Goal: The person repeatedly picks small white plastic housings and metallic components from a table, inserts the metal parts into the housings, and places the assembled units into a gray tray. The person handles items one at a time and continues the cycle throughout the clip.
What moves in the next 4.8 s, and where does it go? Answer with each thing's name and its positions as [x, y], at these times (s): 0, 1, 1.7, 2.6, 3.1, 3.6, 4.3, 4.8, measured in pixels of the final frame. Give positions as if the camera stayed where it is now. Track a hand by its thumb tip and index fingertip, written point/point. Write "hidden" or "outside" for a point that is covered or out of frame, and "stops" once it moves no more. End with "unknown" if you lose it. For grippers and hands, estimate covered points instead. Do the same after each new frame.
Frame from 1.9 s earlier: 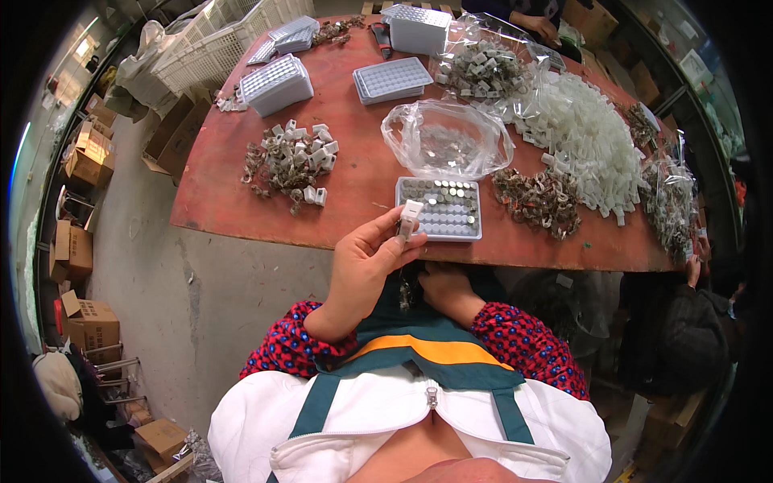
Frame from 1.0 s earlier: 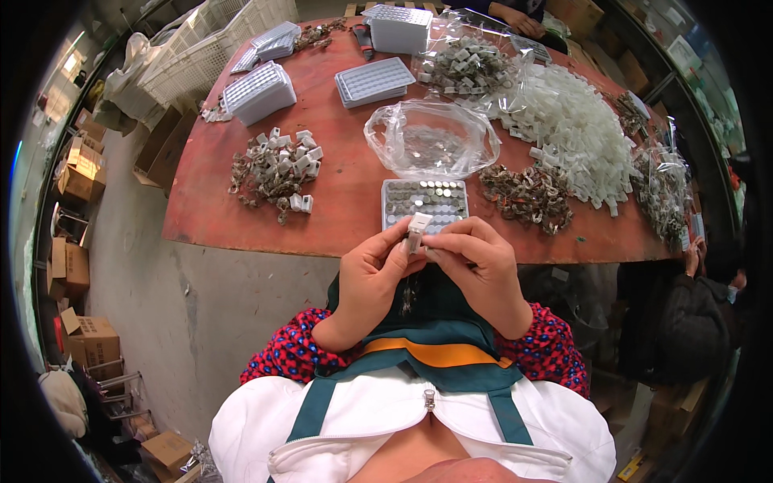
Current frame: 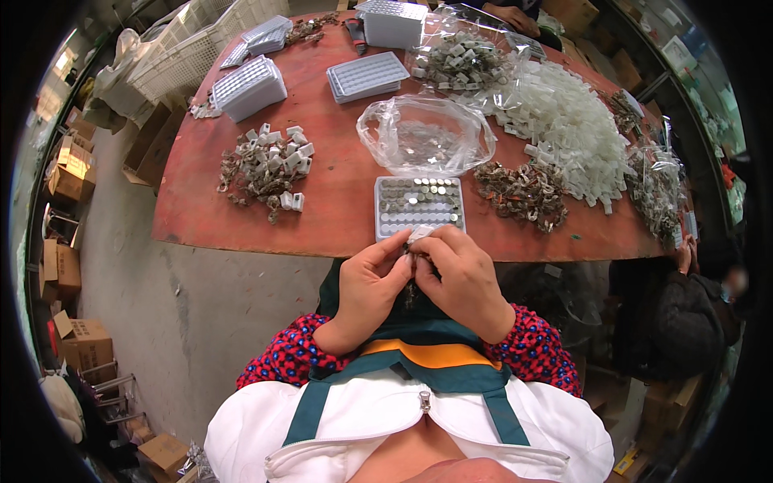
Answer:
white plastic battery housing with wire: [418, 238] [415, 231] [396, 223] [414, 224] [409, 227] [407, 246] [404, 239] [403, 239]
left hand: [407, 259]/[410, 229] [408, 247]/[408, 221] [389, 240]/[389, 220] [406, 249]/[405, 221] [407, 242]/[409, 215] [406, 260]/[403, 224] [401, 249]/[404, 218] [388, 235]/[404, 216]
right hand: [419, 260]/[417, 247] [437, 242]/[438, 235] [430, 199]/[432, 189] [419, 245]/[419, 235] [418, 222]/[415, 204] [421, 262]/[409, 242] [443, 150]/[445, 143] [433, 142]/[435, 138]

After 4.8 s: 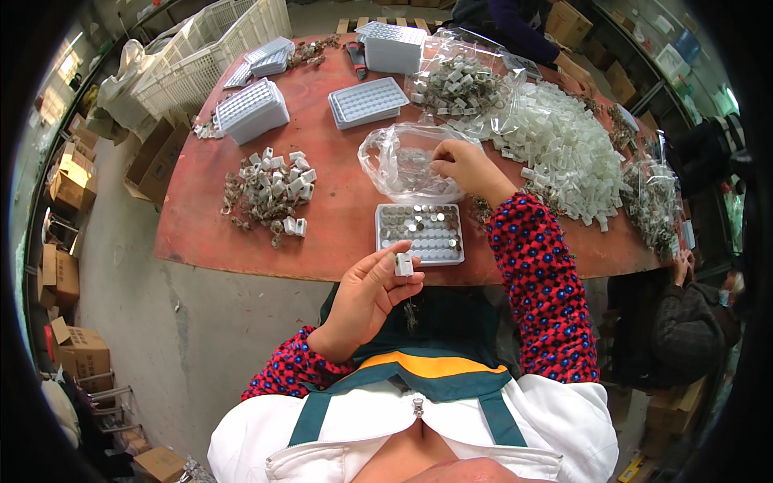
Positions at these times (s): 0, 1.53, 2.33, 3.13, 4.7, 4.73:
white plastic battery housing with wire: [403, 264] hidden [416, 271] [421, 273] [395, 343] [392, 344]
right hand: [432, 167]/[434, 163] [439, 146]/[437, 148] [431, 269]/[434, 261] [435, 278]/[432, 263] [378, 312]/[362, 261] [378, 333]/[360, 255]

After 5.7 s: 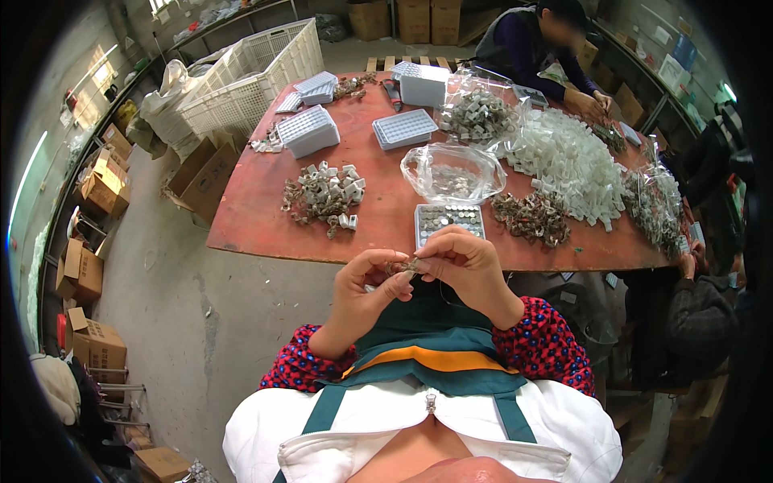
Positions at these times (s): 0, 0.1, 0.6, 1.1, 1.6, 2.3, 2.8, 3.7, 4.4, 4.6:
white plastic battery housing with wire: [399, 268] [404, 273] [397, 267] [395, 260] [391, 265] [391, 261] [390, 247] [399, 249] [411, 262] [399, 248]
left hand: [403, 276]/[404, 259] [396, 275]/[402, 262] [397, 270]/[398, 260] [391, 266]/[387, 265] [389, 277]/[384, 270] [394, 264]/[390, 257] [392, 256]/[388, 252] [390, 253]/[385, 247] [399, 260]/[395, 251] [395, 250]/[388, 243]
right hand: [422, 266]/[417, 254] [424, 268]/[417, 256] [418, 283]/[409, 277] [415, 302]/[413, 298] [410, 282]/[408, 278] [413, 283]/[414, 277] [410, 288]/[412, 285] [411, 255]/[404, 247] [414, 240]/[409, 251] [406, 244]/[397, 248]

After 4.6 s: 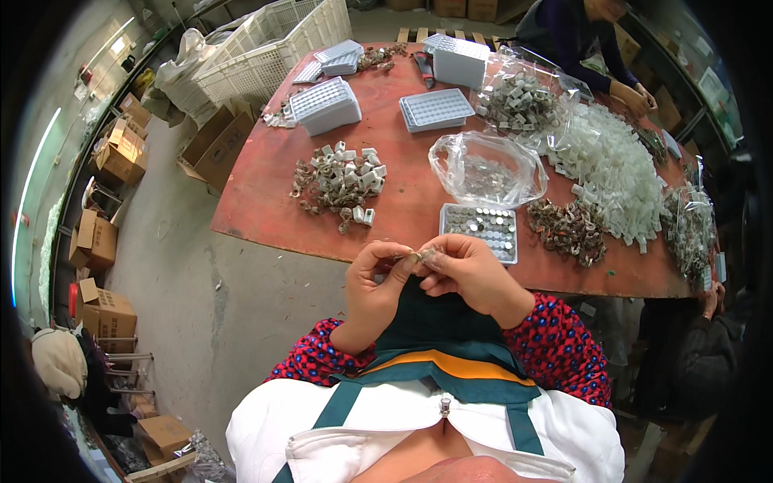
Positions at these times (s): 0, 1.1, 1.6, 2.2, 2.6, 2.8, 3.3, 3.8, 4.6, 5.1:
white plastic battery housing with wire: [418, 257] [431, 257] [436, 251] [399, 245] [335, 154] [333, 152] hidden hidden hidden hidden
left hand: [413, 259]/[406, 251] [425, 241]/[438, 252] [423, 254]/[431, 243] [393, 245]/[396, 237] [330, 157]/[329, 149] [332, 150]/[329, 139] [452, 198]/[459, 184] [577, 209]/[576, 183] [667, 109]/[673, 108] unknown
right hand: [427, 253]/[416, 254] [444, 266]/[442, 247] [442, 254]/[439, 244] [412, 245]/[413, 236] [524, 198]/[526, 192] [547, 211]/[550, 205] [601, 185]/[598, 183] [606, 187]/[603, 178] [503, 358]/[502, 362] [485, 358]/[487, 361]

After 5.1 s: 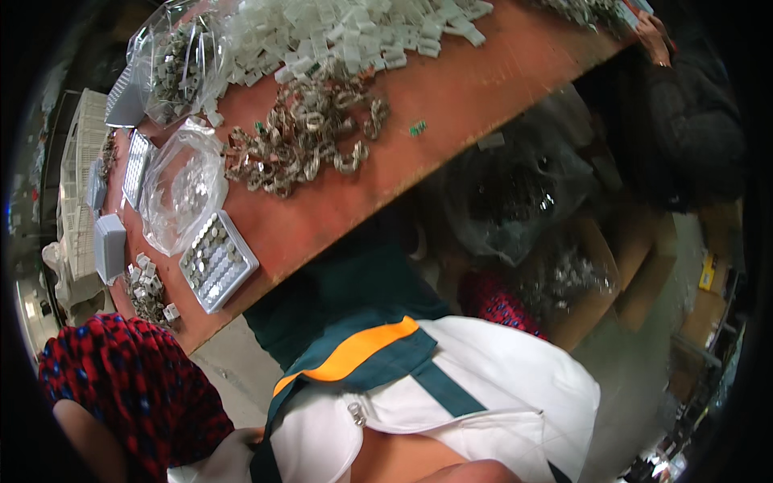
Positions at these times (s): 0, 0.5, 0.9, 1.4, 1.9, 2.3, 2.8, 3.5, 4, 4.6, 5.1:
coiled wire with metal contact: hidden hidden hidden hidden [479, 191] [500, 170] [243, 228] [214, 303] [216, 315] [254, 339] [248, 341]
white plastic battery housing: hidden hidden hidden hidden hidden hidden [222, 221] [201, 309] [203, 318] stops
right hand: [430, 261]/[436, 260] [416, 253]/[422, 250] [423, 254]/[430, 250] [429, 247]/[433, 240] [485, 210]/[478, 186] [491, 176]/[492, 153] [242, 223]/[227, 205] [225, 296]/[191, 288] [224, 318]/[200, 312] [229, 320]/[223, 312] [224, 327]/[216, 319]

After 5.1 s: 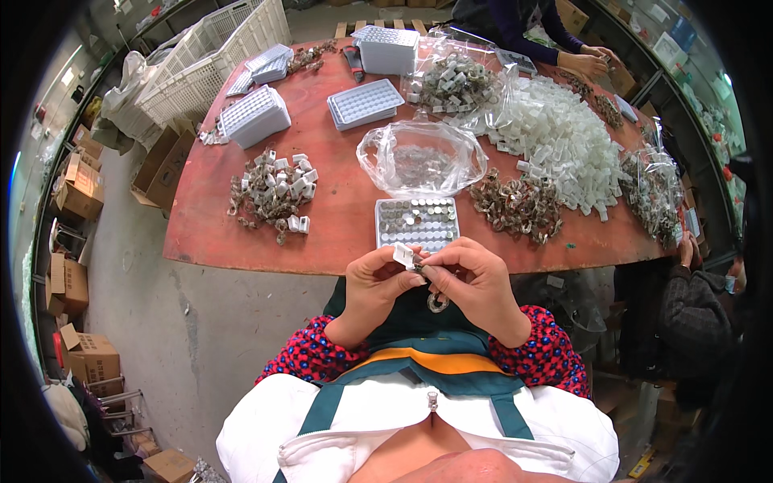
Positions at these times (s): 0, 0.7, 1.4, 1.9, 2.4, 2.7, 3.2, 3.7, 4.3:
coiled wire with metal contact: [436, 296] [405, 282] [425, 276] [389, 281] [389, 276] [395, 277] [375, 274] [385, 272] [365, 268]
white plastic battery housing: [406, 256] [395, 247] [398, 252] [368, 244] [380, 234] [390, 235] [372, 234] [385, 233] [366, 231]
left hand: [417, 279]/[417, 249] [403, 260]/[404, 235] [405, 266]/[408, 240] [367, 252]/[377, 238] [382, 254]/[380, 233] [387, 259]/[387, 237] [369, 252]/[369, 236] [381, 253]/[381, 235] [364, 247]/[365, 233]
right hand: [429, 274]/[423, 264] [414, 279]/[415, 262] [427, 267]/[425, 265] [432, 233]/[435, 225] [415, 239]/[414, 230] [398, 253]/[399, 244] [405, 227]/[401, 216] [396, 250]/[396, 240] [393, 227]/[385, 217]

